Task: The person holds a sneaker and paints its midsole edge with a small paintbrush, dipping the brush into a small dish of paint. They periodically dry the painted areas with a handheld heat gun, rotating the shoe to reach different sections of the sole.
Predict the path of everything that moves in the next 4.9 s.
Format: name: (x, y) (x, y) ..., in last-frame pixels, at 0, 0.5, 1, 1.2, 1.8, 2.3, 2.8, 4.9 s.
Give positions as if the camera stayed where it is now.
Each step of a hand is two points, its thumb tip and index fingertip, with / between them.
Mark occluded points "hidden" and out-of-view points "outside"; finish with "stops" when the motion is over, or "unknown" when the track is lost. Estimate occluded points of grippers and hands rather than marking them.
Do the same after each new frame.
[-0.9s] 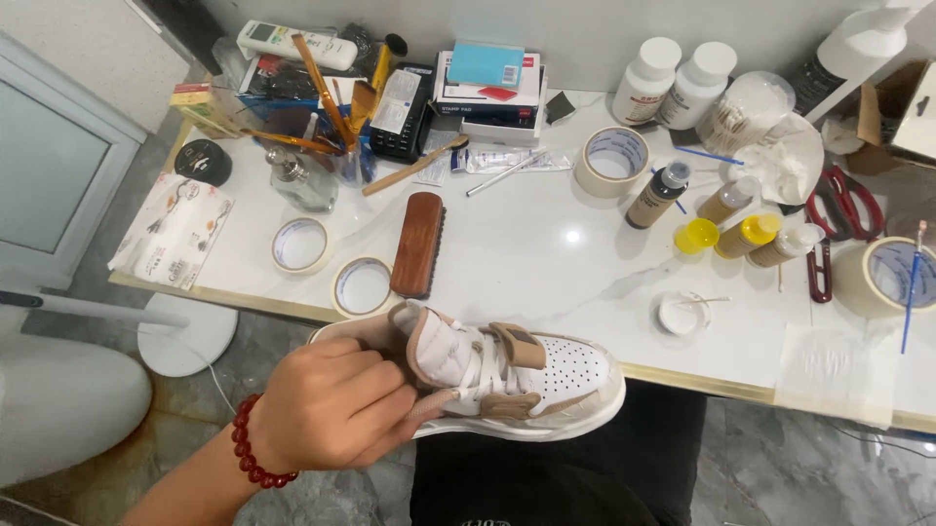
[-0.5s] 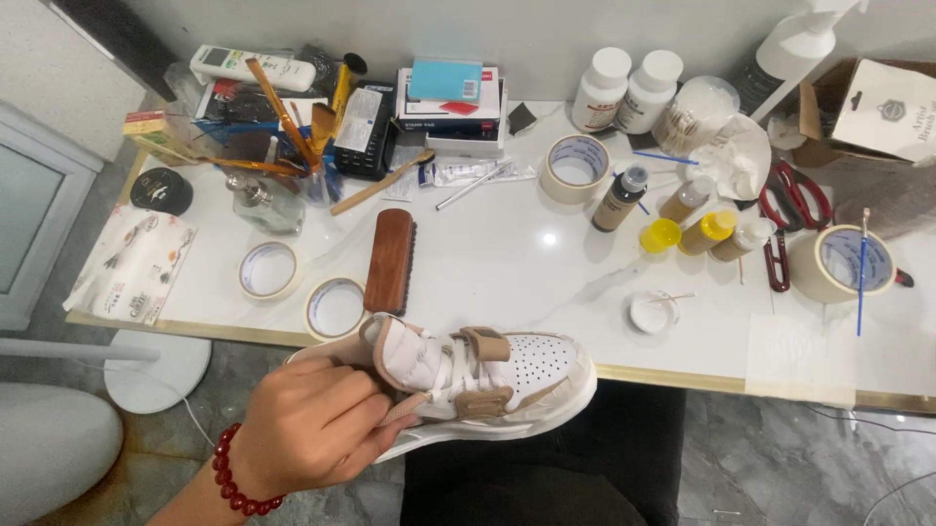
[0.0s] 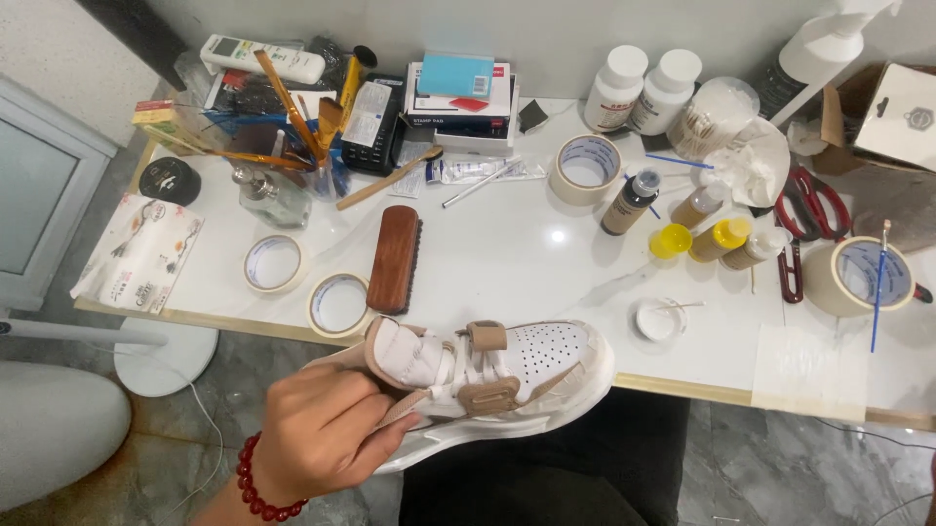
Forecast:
white and tan sneaker: (471, 380) (526, 335) (523, 362) (531, 355) (553, 360) (602, 404) (593, 385) (469, 362)
left hand: (412, 416)/(389, 408) (482, 404)/(465, 389) (417, 442)/(454, 398) (447, 436)/(471, 410) (522, 492)/(531, 439) (468, 393)/(471, 339) (475, 391)/(462, 333) (424, 496)/(435, 439)

